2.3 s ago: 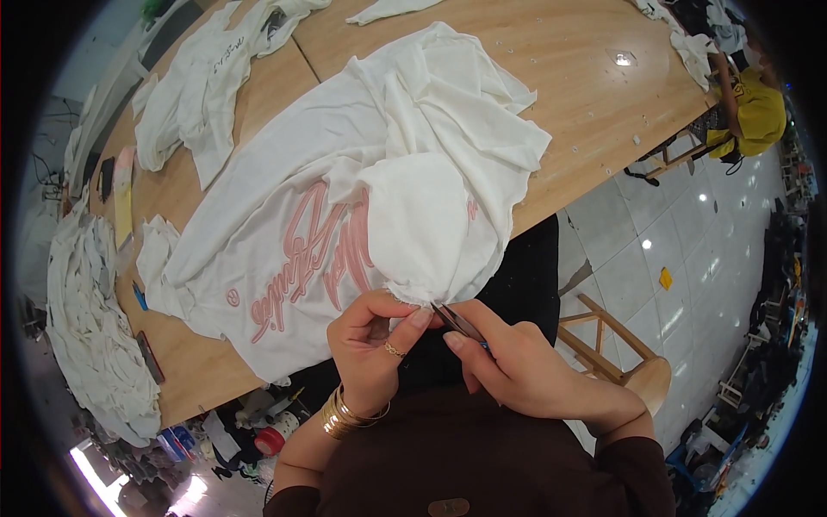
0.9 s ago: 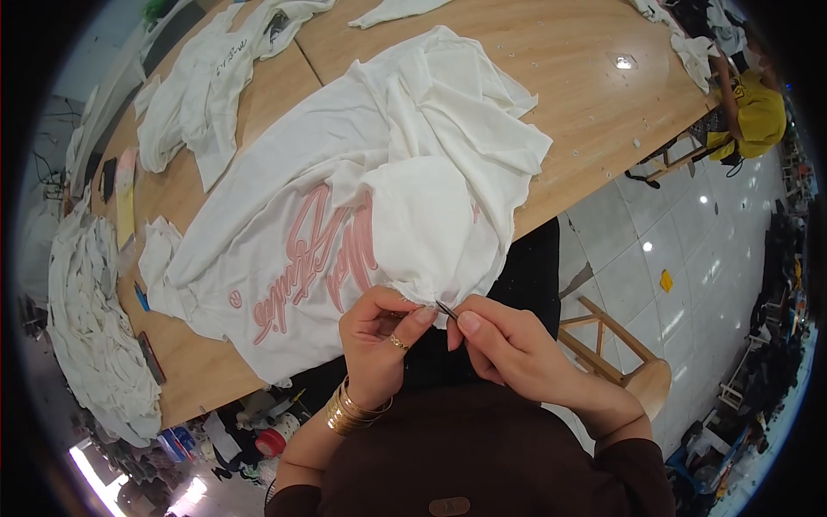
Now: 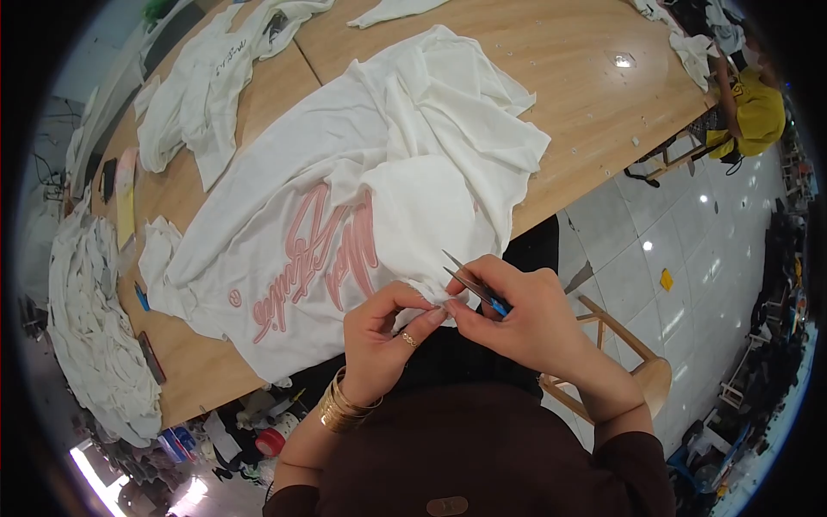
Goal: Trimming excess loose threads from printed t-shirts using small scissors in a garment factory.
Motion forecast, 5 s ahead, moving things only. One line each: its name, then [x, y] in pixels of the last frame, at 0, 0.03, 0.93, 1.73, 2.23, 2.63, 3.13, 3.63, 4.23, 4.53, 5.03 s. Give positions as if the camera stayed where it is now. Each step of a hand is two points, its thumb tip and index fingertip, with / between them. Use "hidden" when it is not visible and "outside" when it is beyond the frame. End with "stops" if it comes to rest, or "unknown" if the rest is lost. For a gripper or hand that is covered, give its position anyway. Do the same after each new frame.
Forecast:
blue-handled thread snips: [481, 291] [481, 291] [499, 267] [477, 322] [463, 318] [480, 335] [476, 297] [487, 281] [468, 321] [467, 322] [475, 303]
right hand: [454, 310]/[464, 282] [454, 310]/[462, 281] [461, 295]/[469, 290] [479, 340]/[490, 327] [469, 323]/[480, 329] [464, 314]/[481, 357] [455, 314]/[461, 296] [446, 298]/[456, 293] [469, 342]/[481, 330] [459, 337]/[473, 323] [461, 313]/[470, 307]

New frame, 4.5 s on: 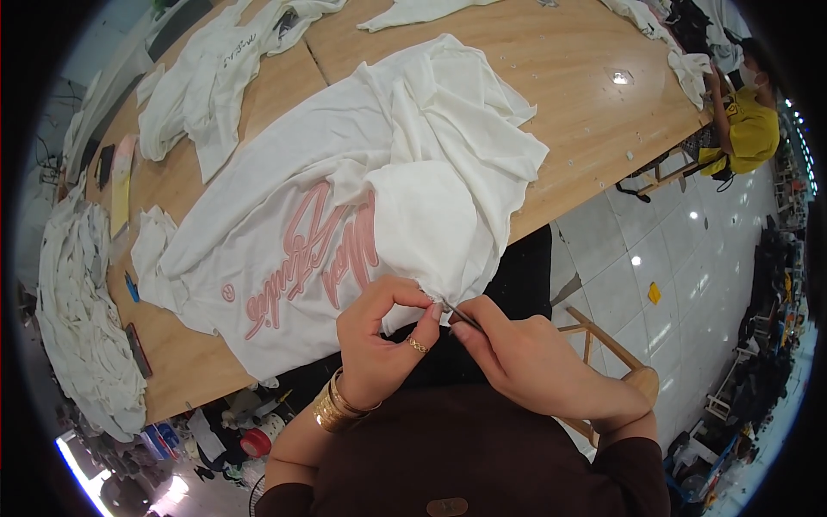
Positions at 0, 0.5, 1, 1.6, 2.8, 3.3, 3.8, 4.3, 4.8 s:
white t-shirt with pink lettering: [362, 212] [363, 210] [362, 213] [353, 212] [277, 96] [297, 114] [294, 115] [299, 111] [301, 115]
blue-handled thread snips: [468, 321] [476, 303] [483, 285] [483, 263] [381, 146] [409, 204] [438, 244] [443, 300] [430, 281]
left hand: [433, 309]/[425, 301] [433, 314]/[425, 306] [433, 322]/[429, 312] [425, 296]/[415, 280] [308, 203]/[315, 204] [340, 258]/[340, 250] [351, 274]/[351, 264] [355, 281]/[357, 266] [346, 284]/[341, 266]
right hand: [460, 335]/[473, 322] [462, 311]/[469, 307] [453, 305]/[462, 292] [443, 279]/[446, 275] [350, 200]/[353, 168] [378, 238]/[375, 218] [399, 263]/[385, 246] [404, 271]/[388, 262] [402, 290]/[384, 267]

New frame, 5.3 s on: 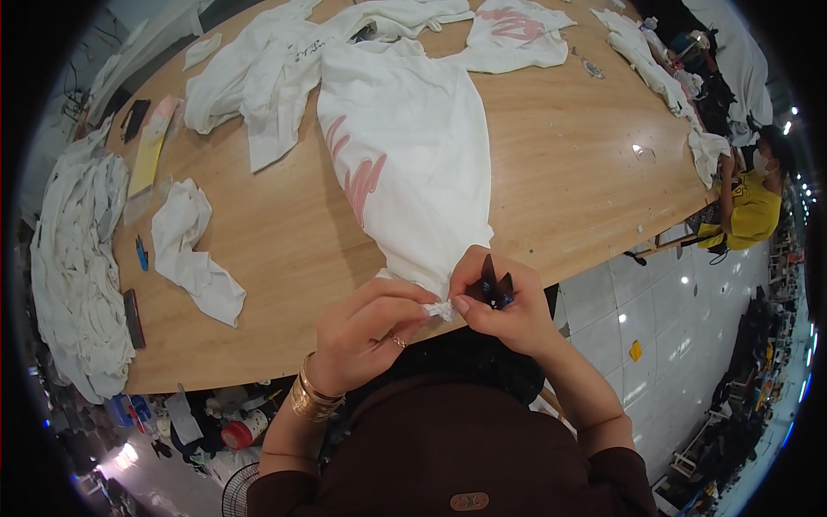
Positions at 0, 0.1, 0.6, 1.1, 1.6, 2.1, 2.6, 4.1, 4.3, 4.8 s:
white t-shirt with pink lettering: [407, 153] [405, 154] [406, 152] [408, 153] [408, 153] [406, 152] [408, 152] [404, 163] [401, 163] [408, 169]
blue-handled thread snips: [495, 287] [496, 284] [492, 285] [475, 325] [473, 325] [461, 310] [481, 308] [438, 288] [458, 282] [521, 307]
left hand: [416, 314]/[425, 309] [420, 315]/[426, 308] [422, 305]/[425, 290] [432, 307]/[433, 291] [435, 310]/[435, 296] [437, 313]/[440, 299] [429, 305]/[428, 291] [429, 344]/[430, 336] [405, 331]/[414, 334] [437, 319]/[446, 313]
right hand: [459, 305]/[460, 301] [459, 302]/[461, 299] [454, 297]/[460, 283] [477, 344]/[481, 327] [476, 341]/[479, 324] [465, 319]/[486, 323] [451, 318]/[461, 283] [418, 297]/[423, 288] [435, 288]/[442, 284] [487, 307]/[492, 299]

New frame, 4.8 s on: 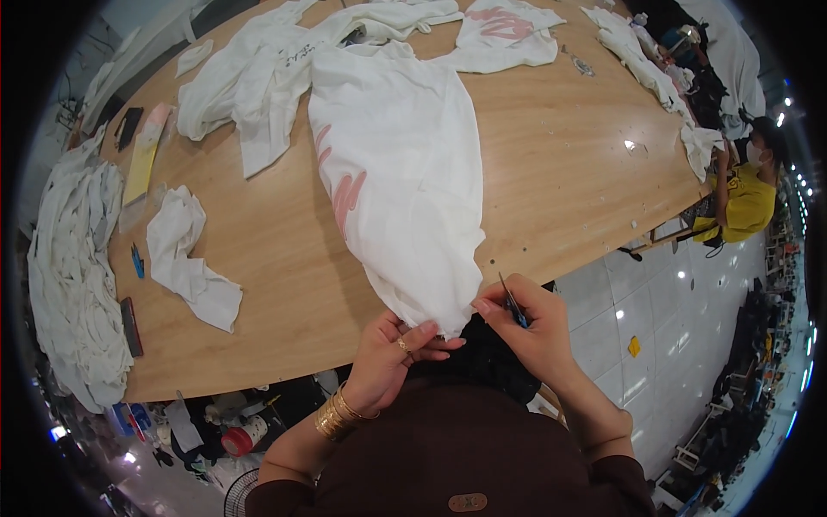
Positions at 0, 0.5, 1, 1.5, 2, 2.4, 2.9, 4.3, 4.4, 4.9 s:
white t-shirt with pink lettering: [398, 172] [407, 166] [405, 165] [411, 161] stops
blue-handled thread snips: [514, 306] [522, 324] [533, 328] [505, 344] [498, 332] [479, 325] [470, 316] [473, 323] stops
left hand: [431, 321]/[440, 314] [443, 308]/[443, 291] [447, 303]/[446, 282] [448, 302]/[447, 277] [442, 295]/[447, 277] [438, 299]/[447, 282] [439, 300]/[444, 279] [443, 311]/[446, 296] [443, 311]/[446, 296] unknown
right hand: [481, 307]/[485, 299] [486, 325]/[492, 322] [494, 336]/[486, 311] [480, 325]/[473, 302] [485, 340]/[482, 330] [473, 341]/[475, 321] [473, 322]/[473, 327] [482, 326]/[477, 340] [484, 325]/[486, 349] [482, 329]/[489, 347]

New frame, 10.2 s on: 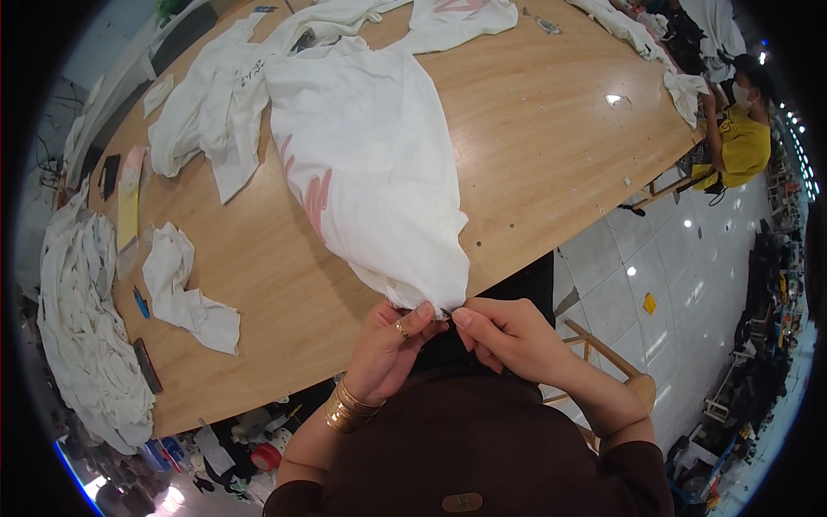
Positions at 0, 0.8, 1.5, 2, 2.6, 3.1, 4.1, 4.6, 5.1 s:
blue-handled thread snips: [450, 314] [448, 316] [450, 307] [448, 315] [447, 311] [450, 315] [485, 309] [475, 299] [468, 314]
left hand: [423, 302]/[435, 286] [423, 304]/[436, 290] [422, 301]/[437, 287] [418, 300]/[435, 287] [429, 310]/[428, 287] [424, 307]/[432, 294] [427, 316]/[424, 315] [428, 322]/[420, 313] [427, 319]/[418, 309]
right hand: [458, 314]/[471, 343] [457, 319]/[471, 335] [452, 313]/[468, 323] [455, 314]/[476, 345] [454, 313]/[459, 331] [460, 314]/[472, 342] [458, 317]/[463, 296] [449, 311]/[454, 297] [456, 316]/[439, 295]

